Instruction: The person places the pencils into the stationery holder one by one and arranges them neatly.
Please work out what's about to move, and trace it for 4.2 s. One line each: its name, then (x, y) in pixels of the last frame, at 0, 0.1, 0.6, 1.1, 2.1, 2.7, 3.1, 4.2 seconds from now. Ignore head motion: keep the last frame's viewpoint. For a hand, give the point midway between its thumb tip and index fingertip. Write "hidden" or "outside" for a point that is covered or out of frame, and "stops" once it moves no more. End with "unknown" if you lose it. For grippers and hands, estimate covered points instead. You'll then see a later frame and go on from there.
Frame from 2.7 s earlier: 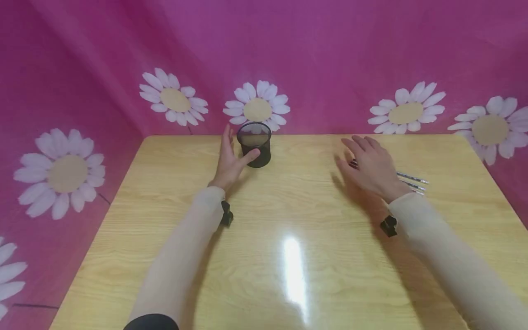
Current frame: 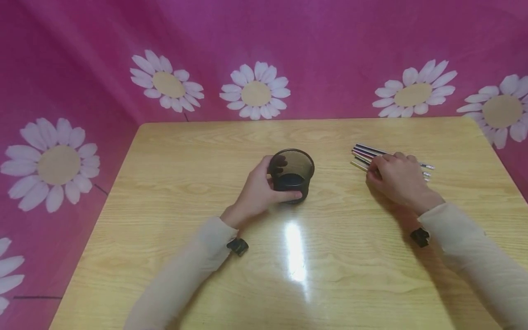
black mesh pencil holder: (291, 175) (294, 179) (298, 187) stops
yellow pencil: (382, 182) (382, 182) (382, 182) (383, 181) (356, 157) (332, 143) (316, 139) (293, 173)
left hand: (295, 176) (297, 180) (300, 190) stops
right hand: (370, 172) (370, 172) (372, 172) (372, 171) (349, 145) (329, 132) (316, 130) (292, 165)

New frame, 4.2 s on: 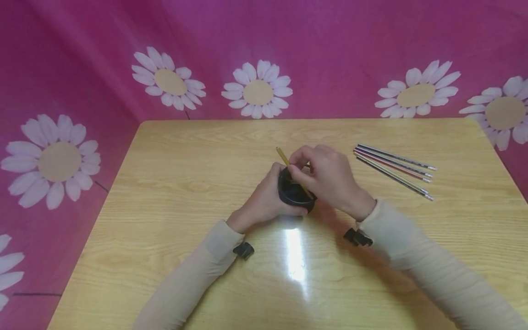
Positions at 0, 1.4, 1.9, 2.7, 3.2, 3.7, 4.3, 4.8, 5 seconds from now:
right hand: (294, 165) (284, 168) (302, 156) (335, 155) (353, 161) (368, 168) (381, 172) (386, 171) (386, 171)

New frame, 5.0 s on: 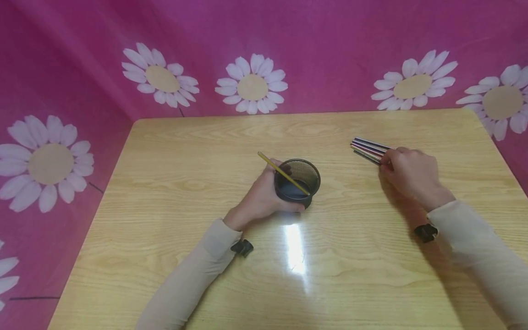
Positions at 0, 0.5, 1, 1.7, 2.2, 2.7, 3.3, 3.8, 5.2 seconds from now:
black striped pencil: (389, 169) (389, 169) (385, 166) (369, 164) (354, 163) (341, 161) (325, 157) (310, 150) (290, 162)
right hand: (383, 165) (382, 166) (377, 164) (362, 160) (350, 158) (337, 155) (325, 152) (314, 146) (293, 157)

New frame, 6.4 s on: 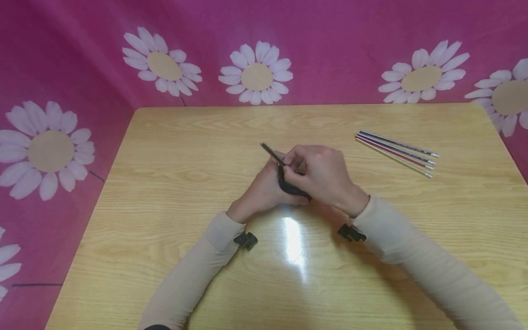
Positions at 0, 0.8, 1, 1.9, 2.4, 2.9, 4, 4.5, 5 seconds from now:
right hand: (289, 166) (289, 168) (288, 168) (299, 157) (313, 151) (335, 147) (369, 144) (379, 149) (382, 152)

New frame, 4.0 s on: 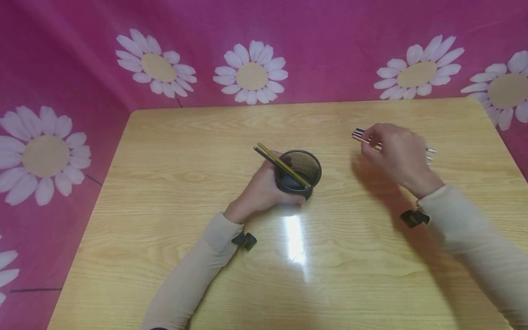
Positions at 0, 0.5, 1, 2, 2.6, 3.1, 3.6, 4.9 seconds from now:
yellow pencil: (390, 155) (390, 155) (390, 155) (389, 154) (388, 153) (380, 150) (369, 147) (334, 144)
right hand: (365, 142) (375, 146) (378, 149) (382, 151) (384, 152) (376, 146) (366, 143) (335, 142)

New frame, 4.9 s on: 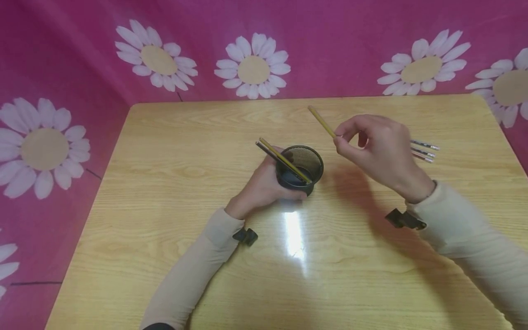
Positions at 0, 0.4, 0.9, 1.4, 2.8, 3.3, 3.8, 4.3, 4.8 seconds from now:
yellow pencil: (338, 140) (330, 139) (314, 132) (304, 130) (292, 152) (288, 155) stops
right hand: (339, 138) (331, 136) (319, 131) (309, 131) (294, 149) (290, 152) (291, 155) (293, 152) (310, 141)

